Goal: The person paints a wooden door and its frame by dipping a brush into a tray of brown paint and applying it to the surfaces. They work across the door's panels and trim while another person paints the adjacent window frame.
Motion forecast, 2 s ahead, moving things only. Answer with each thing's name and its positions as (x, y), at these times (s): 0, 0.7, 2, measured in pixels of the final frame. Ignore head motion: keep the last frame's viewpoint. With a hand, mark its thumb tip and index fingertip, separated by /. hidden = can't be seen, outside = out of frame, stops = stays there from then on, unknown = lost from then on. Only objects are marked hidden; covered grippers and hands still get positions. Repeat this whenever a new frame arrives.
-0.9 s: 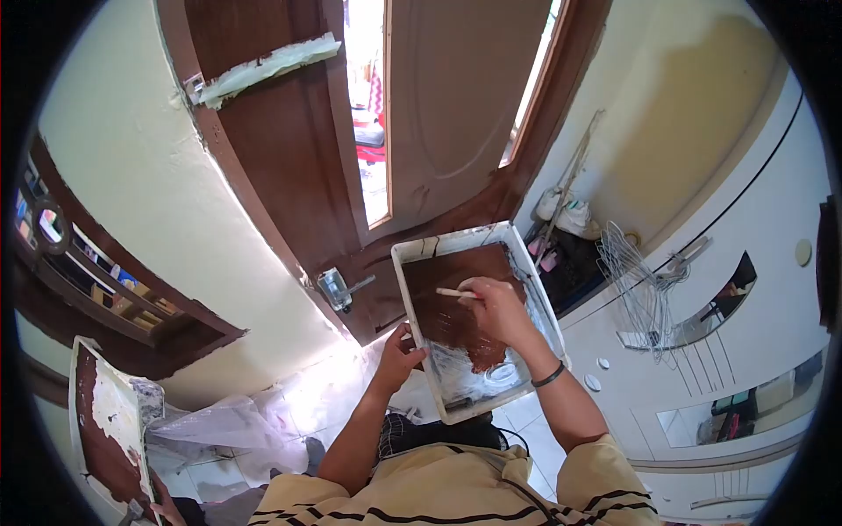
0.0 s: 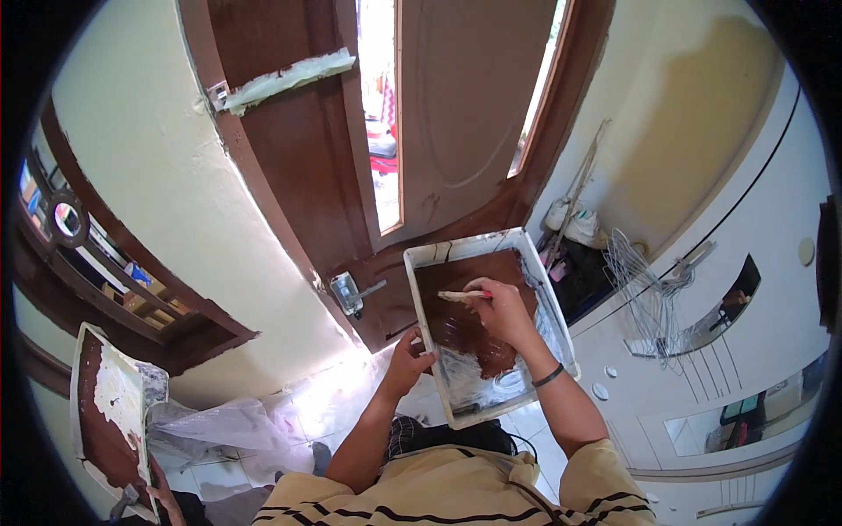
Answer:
white rectangular paint tray: (488, 326) (470, 334) (473, 336)
small wooden-handled paintbrush: (462, 295) (437, 270) (396, 264)
right hand: (470, 301)/(470, 293) (461, 277)/(451, 273) (408, 267)/(403, 264)

